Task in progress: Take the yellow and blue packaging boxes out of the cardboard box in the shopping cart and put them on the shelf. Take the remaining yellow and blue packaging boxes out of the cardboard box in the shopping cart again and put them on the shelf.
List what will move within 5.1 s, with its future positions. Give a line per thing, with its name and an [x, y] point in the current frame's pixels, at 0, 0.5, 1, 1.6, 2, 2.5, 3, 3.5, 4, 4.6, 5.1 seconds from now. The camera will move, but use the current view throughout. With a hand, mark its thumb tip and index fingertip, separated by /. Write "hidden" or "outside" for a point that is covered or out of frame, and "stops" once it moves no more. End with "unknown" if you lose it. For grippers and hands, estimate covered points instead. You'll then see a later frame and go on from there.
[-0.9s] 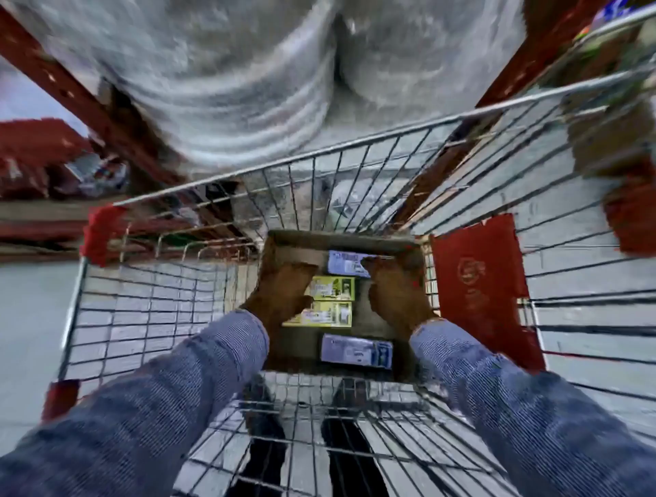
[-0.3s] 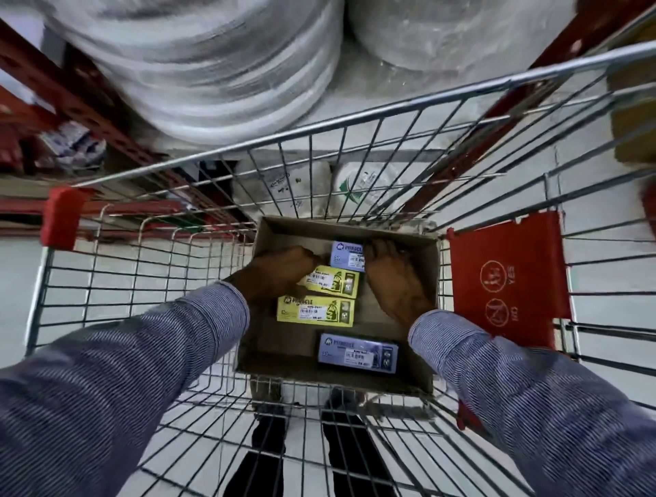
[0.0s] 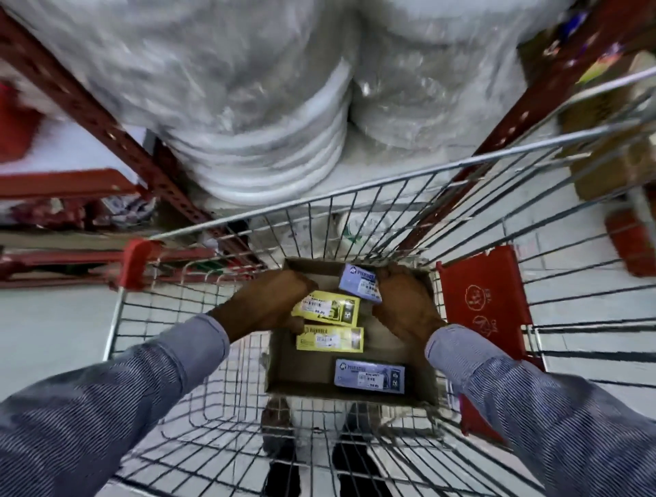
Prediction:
yellow packaging box: [330, 339] [330, 339] [330, 339] [330, 339] [330, 339] [330, 339] [330, 339] [330, 339] [337, 329] [144, 24] hidden
blue packaging box: [369, 376] [369, 376] [369, 376] [369, 376] [369, 376] [369, 376] [369, 376] [369, 376] [359, 370] [383, 223] hidden

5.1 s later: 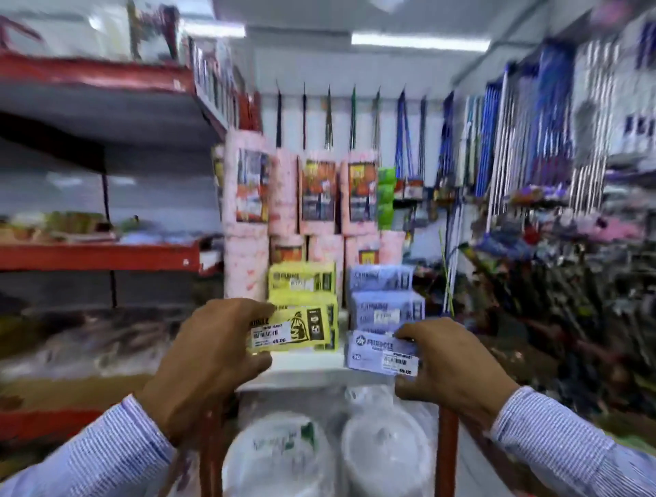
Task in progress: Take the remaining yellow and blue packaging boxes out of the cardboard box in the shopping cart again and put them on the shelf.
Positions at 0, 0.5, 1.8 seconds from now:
yellow packaging box: [289, 328] [309, 274] [302, 282]
blue packaging box: [383, 355] [387, 275] [388, 282]
left hand: [269, 360]/[274, 309] [298, 291]/[303, 261] [288, 310]/[285, 276]
right hand: [399, 385]/[406, 354] [392, 291]/[395, 269] [311, 315]/[310, 279]

